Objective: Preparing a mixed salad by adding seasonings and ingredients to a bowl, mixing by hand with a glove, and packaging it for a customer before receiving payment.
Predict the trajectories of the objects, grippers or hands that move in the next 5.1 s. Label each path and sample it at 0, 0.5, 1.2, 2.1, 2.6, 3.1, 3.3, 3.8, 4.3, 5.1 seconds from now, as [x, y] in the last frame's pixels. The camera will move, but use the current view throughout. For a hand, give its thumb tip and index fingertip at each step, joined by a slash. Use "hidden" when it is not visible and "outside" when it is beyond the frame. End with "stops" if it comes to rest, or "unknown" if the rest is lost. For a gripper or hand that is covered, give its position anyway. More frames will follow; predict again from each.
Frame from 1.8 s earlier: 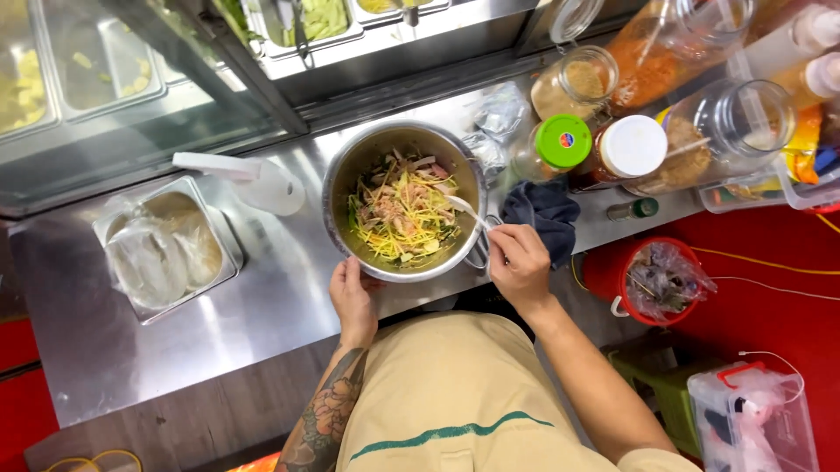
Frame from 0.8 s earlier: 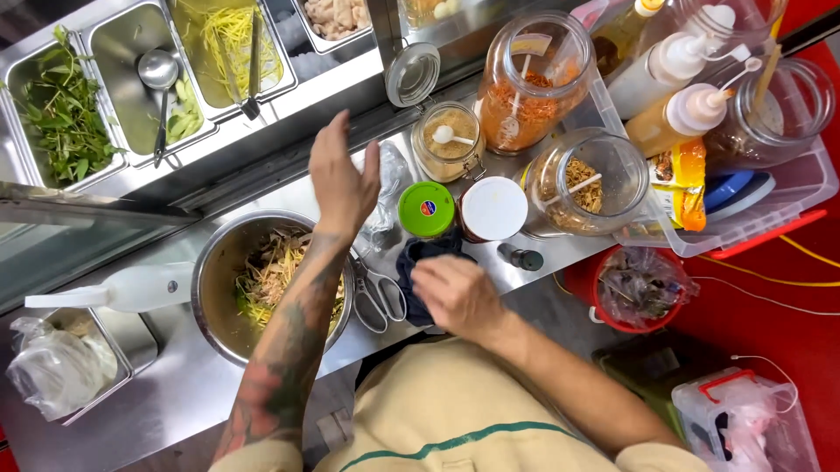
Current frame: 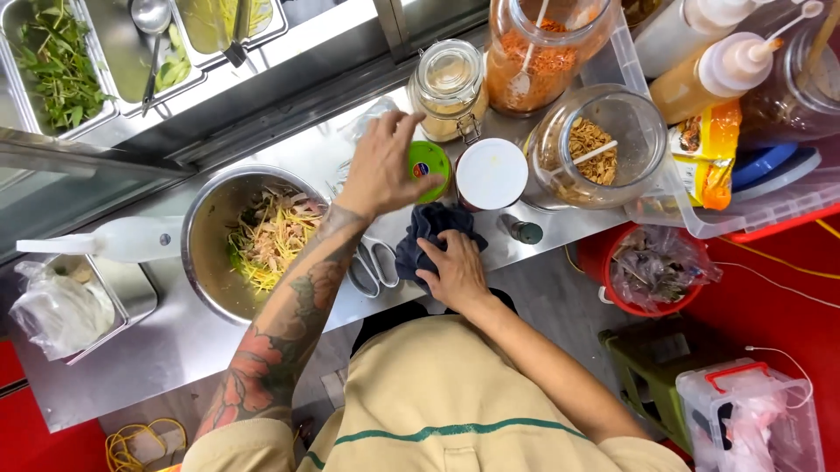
dark blue cloth: [437, 239] [411, 266] [430, 249] [418, 262] [425, 271] [411, 242] [408, 232] [433, 231] [425, 240] [412, 231]
jar with green lid: [425, 173] [390, 147] [408, 153] stops
left hand: [436, 173]/[420, 113] [406, 179]/[372, 116] [421, 279]/[417, 234] [413, 249]/[410, 244] [410, 274]/[397, 255] [273, 326]/[275, 322] [135, 349]/[134, 351] [47, 355]/[70, 345] [177, 271]/[138, 278] [196, 267]/[211, 272]
right hand: [422, 270]/[420, 238] [447, 230]/[443, 188] [433, 287]/[437, 249] [432, 260]/[434, 256] [423, 260]/[422, 246] [410, 268]/[410, 220] [412, 266]/[405, 229] [420, 253]/[444, 235] [407, 266]/[417, 249] [408, 257]/[407, 240]

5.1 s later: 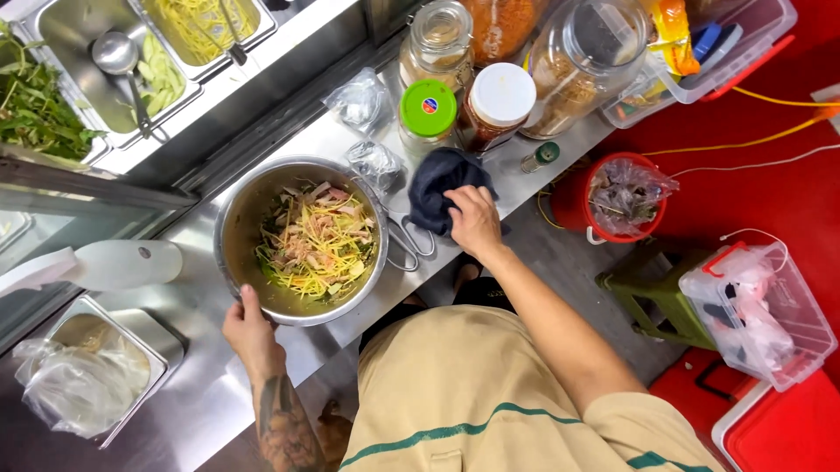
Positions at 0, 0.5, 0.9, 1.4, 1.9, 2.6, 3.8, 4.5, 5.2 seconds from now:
dark blue cloth: [448, 187] [430, 187] stops
white jar lid: [503, 93] [506, 85] [491, 92] [501, 189] [480, 182] stops
small green seasoning bottle: [541, 157] [541, 157] [541, 157] [541, 157] [541, 157] [466, 154] [286, 242] [288, 275] [304, 274]
left hand: [242, 286]/[255, 292] [266, 326]/[279, 311] [391, 308]/[384, 310] [462, 216]/[448, 199] [445, 222]/[432, 202] [388, 310]/[378, 306] [297, 320]/[288, 323] [300, 324]/[293, 324] [299, 333]/[290, 334]
right hand: [452, 211]/[447, 194] [495, 139]/[500, 90] [523, 121]/[479, 73] [506, 222]/[500, 158] [520, 193]/[530, 162] [455, 183]/[457, 163] [299, 232]/[301, 216] [289, 267]/[285, 251] [301, 277]/[299, 257]

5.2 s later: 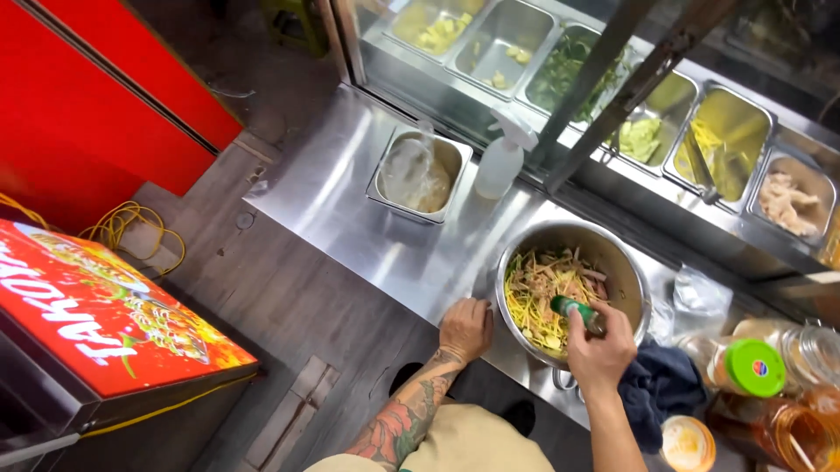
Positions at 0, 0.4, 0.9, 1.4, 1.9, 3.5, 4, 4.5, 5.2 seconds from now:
small green seasoning bottle: [576, 311] [633, 308] outside outside hidden hidden outside stops
left hand: [489, 314]/[487, 306] [479, 305]/[471, 296] [610, 384]/[603, 371] [676, 456]/[678, 439] [553, 389]/[544, 376] outside/[827, 134] [803, 454]/[806, 448] outside outside
right hand: [570, 309]/[588, 302] [637, 322]/[648, 317] outside outside [816, 438]/[817, 436] unknown

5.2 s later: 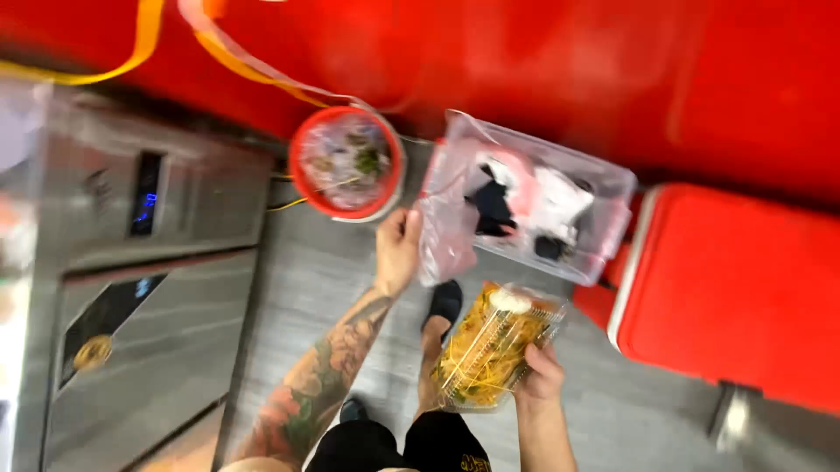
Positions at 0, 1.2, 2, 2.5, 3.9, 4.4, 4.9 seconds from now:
clear takeaway box of salad: [496, 346] outside outside outside outside outside outside
translucent plastic carrier bag: [446, 223] outside outside outside outside outside outside
left hand: [414, 214]/[417, 229] outside outside outside outside outside outside
right hand: [529, 351]/[520, 310] outside outside outside outside outside outside

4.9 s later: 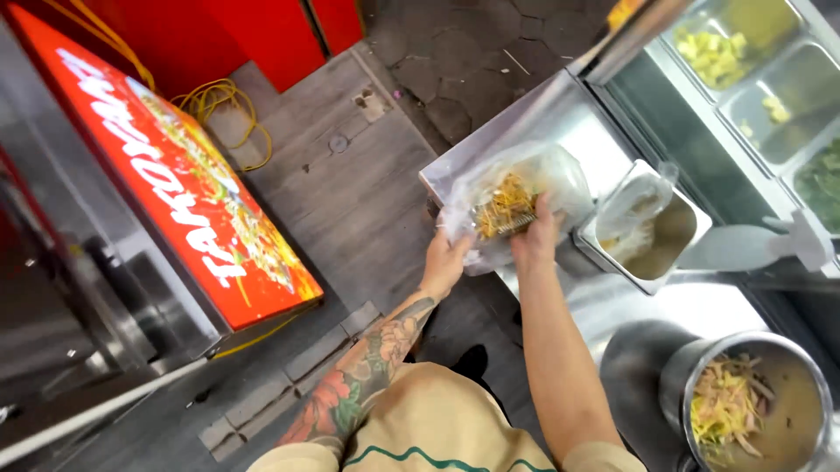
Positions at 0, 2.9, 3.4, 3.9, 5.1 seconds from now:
clear takeaway box of salad: [509, 203] [492, 188] [514, 188] [514, 132] [582, 152]
translucent plastic carrier bag: [512, 203] [484, 169] [507, 189] [521, 135] [587, 147]
left hand: [465, 231]/[456, 209] [422, 149]/[417, 146] [456, 147]/[459, 156] [476, 60]/[473, 66] [623, 114]/[646, 99]

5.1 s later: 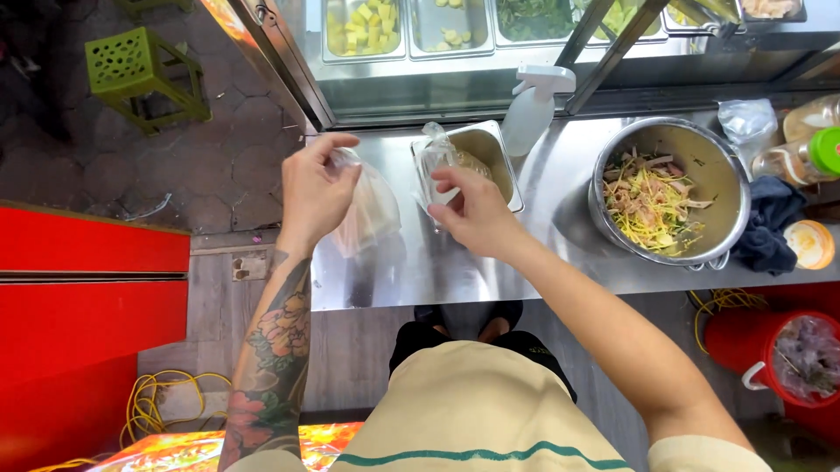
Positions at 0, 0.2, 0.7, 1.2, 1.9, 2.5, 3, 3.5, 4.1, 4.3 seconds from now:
clear takeaway box of salad: [365, 212] [371, 212] [332, 211] [258, 231] [230, 243] [267, 235] [282, 199] [263, 177] [234, 171] [223, 180]
translucent plastic carrier bag: [364, 206] [368, 204] [323, 200] [247, 220] [218, 232] [259, 226] [268, 184] [253, 164] [223, 157] [213, 169]
banknotes: hidden hidden hidden hidden hidden hidden outside [126, 126] [134, 219] [180, 291]
left hand: [355, 166]/[355, 142] [352, 185]/[356, 153] [265, 164]/[253, 147] [188, 165]/[178, 151] [155, 173]/[136, 157] [183, 193]/[170, 170] [145, 136]/[137, 136] [108, 111]/[144, 129] [137, 208]/[138, 203] [201, 286]/[200, 278]
right hand: [433, 209]/[433, 180] [429, 238]/[421, 203] [469, 270]/[452, 246] [429, 292]/[422, 274] [175, 191]/[149, 161] [201, 195]/[209, 196] [222, 119]/[230, 123] [215, 105]/[227, 107] [156, 92]/[172, 94] [148, 97]/[161, 100]

